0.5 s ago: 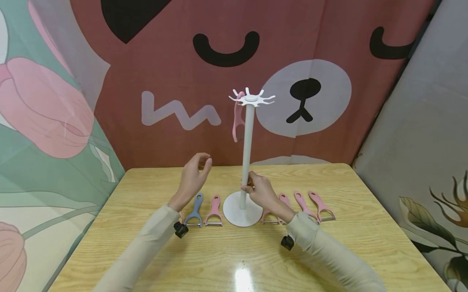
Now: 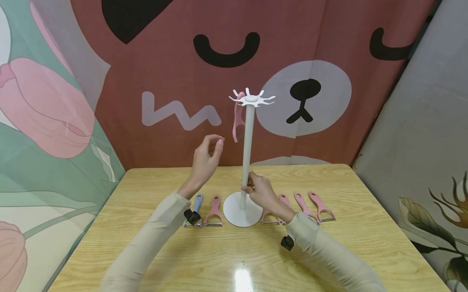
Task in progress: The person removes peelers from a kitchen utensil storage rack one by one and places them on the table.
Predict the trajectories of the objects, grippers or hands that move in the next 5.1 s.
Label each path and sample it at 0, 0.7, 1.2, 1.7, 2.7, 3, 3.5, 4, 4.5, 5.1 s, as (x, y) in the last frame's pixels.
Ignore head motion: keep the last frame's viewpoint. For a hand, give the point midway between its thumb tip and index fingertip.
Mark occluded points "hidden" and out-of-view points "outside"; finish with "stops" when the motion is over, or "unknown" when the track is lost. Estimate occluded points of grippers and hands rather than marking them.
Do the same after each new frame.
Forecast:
pink peeler: (238, 117) (238, 117) (238, 117) (238, 117) (233, 112) (230, 112) (223, 114) (219, 120) (211, 126) (206, 134)
left hand: (224, 140) (232, 122) (235, 119) (237, 120) (235, 115) (232, 114) (225, 117) (221, 123) (213, 129) (207, 136)

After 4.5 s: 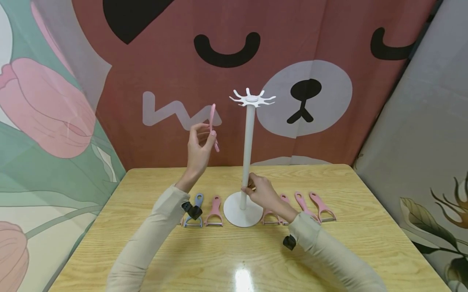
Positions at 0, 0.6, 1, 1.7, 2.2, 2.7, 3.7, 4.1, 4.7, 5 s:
pink peeler: (211, 127) (206, 134) (202, 139) (192, 148) (185, 154) (178, 162) (164, 188) (161, 197) (160, 205) (159, 207)
left hand: (214, 129) (208, 136) (204, 141) (194, 151) (187, 155) (179, 163) (166, 189) (163, 197) (161, 206) (161, 210)

